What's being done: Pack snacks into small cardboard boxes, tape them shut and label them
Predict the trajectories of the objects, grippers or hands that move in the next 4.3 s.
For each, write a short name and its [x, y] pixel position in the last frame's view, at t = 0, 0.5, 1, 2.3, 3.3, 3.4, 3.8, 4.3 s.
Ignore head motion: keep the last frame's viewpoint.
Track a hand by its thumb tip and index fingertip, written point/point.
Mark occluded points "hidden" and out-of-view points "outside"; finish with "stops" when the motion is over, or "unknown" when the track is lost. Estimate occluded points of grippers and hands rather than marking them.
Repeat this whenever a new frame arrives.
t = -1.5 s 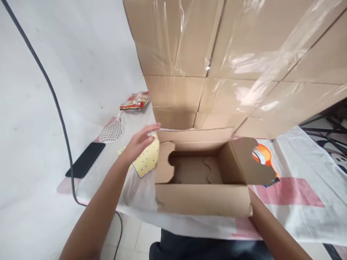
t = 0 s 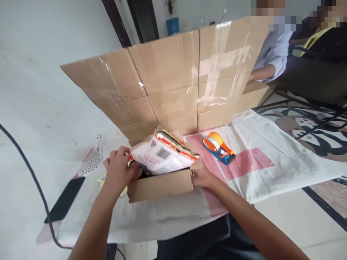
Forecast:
small cardboard box: [161, 176] [164, 168] [165, 163] [160, 179] [174, 155] [177, 155] [169, 159] [169, 159]
orange and blue tape dispenser: [219, 148] [219, 148] [219, 148] [219, 148] [214, 154] [213, 156] [234, 161] [238, 154]
red and white snack packet: [162, 154] [167, 152] [179, 172] [179, 172] hidden hidden hidden hidden
left hand: [134, 160]/[135, 160] [139, 156]/[141, 157] [138, 158]/[137, 150] [163, 209]/[161, 181] [173, 149]/[166, 160] [176, 154]/[172, 162] [231, 177]/[229, 179] [235, 184]/[234, 185]
right hand: [183, 181]/[177, 159] [182, 179]/[178, 159] [185, 176]/[187, 146] [191, 172]/[178, 150] [218, 149]/[218, 155] [216, 151]/[219, 156] [240, 165]/[242, 171] [241, 151]/[241, 159]

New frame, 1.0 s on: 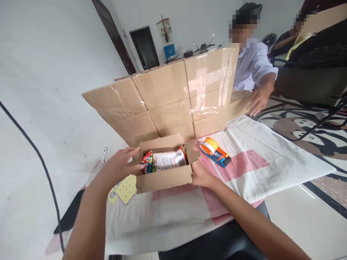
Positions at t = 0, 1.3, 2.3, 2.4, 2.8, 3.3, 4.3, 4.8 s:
small cardboard box: [164, 168] [161, 181] [173, 160] [175, 159] [169, 164] stops
orange and blue tape dispenser: [215, 152] [215, 152] [209, 156] [208, 158] [221, 160] [226, 154] [229, 151] [225, 154]
left hand: [140, 163]/[139, 157] [163, 210]/[160, 181] [170, 153]/[164, 164] [173, 157]/[170, 165] [223, 175]/[222, 178] [226, 181]/[227, 183] [218, 166]/[217, 169] [227, 175]/[225, 176]
right hand: [183, 179]/[183, 150] [187, 174]/[174, 154] [211, 151]/[213, 157] [210, 154]/[213, 158] [228, 163]/[231, 169] [230, 152]/[232, 159] [231, 154]/[235, 160] [233, 143]/[236, 154]

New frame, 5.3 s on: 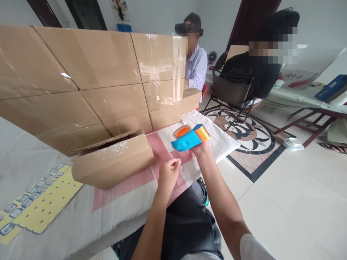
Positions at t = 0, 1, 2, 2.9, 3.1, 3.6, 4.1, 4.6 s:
orange and blue tape dispenser: [190, 137] [178, 134] stops
yellow sticker sheet: [48, 202] [48, 202] [48, 202] [29, 209] outside outside outside [42, 257]
strip of clear tape: [179, 163] [141, 159] [144, 135] hidden hidden hidden hidden hidden
left hand: [181, 161]/[183, 165] [141, 161]/[142, 158] [86, 171]/[68, 163] [36, 221]/[23, 238] outside outside outside outside/[19, 251]
right hand: [192, 125]/[188, 133] [141, 151]/[144, 155] [137, 136]/[140, 135] [92, 240]/[91, 248] outside outside/[24, 246] outside/[16, 245] outside/[14, 258]

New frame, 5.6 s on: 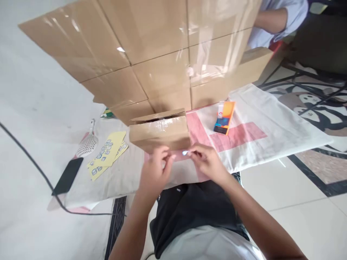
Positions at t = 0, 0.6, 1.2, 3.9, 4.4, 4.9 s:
small cardboard box: [160, 132] [167, 129] outside hidden hidden hidden
green and clear snack packet: [107, 113] [107, 113] hidden [98, 104] [123, 117] [161, 139]
small blue and white label: [185, 152] [187, 131] [321, 152] hidden hidden hidden
left hand: [171, 155]/[167, 148] [160, 141]/[157, 123] [301, 99]/[329, 104] [97, 106]/[94, 105] unknown
right hand: [189, 151]/[188, 155] [187, 134]/[181, 117] [315, 150]/outside unknown

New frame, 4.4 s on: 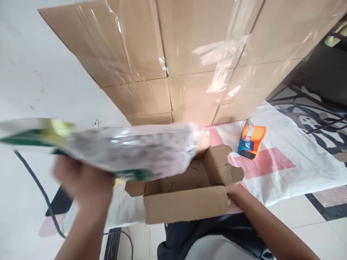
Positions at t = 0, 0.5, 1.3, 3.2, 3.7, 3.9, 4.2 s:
small cardboard box: hidden [188, 169] [196, 165] [192, 159] stops
green and clear snack packet: [141, 131] [190, 164] hidden hidden hidden hidden hidden
strip of clear tape: hidden hidden hidden [252, 204] [238, 198] [246, 207] [238, 205]

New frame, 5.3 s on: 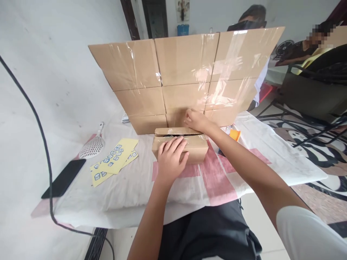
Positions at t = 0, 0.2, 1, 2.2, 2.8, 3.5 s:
yellow sticker sheet: [118, 156] [118, 156] [118, 153] hidden [135, 173] [135, 173]
small blue and white label: hidden hidden hidden hidden [169, 191] [199, 147]
left hand: [186, 151]/[188, 142] [183, 144]/[185, 135] [125, 161]/[117, 157] [116, 199]/[119, 195] [167, 193]/[157, 189] [174, 153]/[175, 138]
right hand: [185, 122]/[184, 118] [184, 124]/[186, 128] [221, 166]/[219, 166] unknown

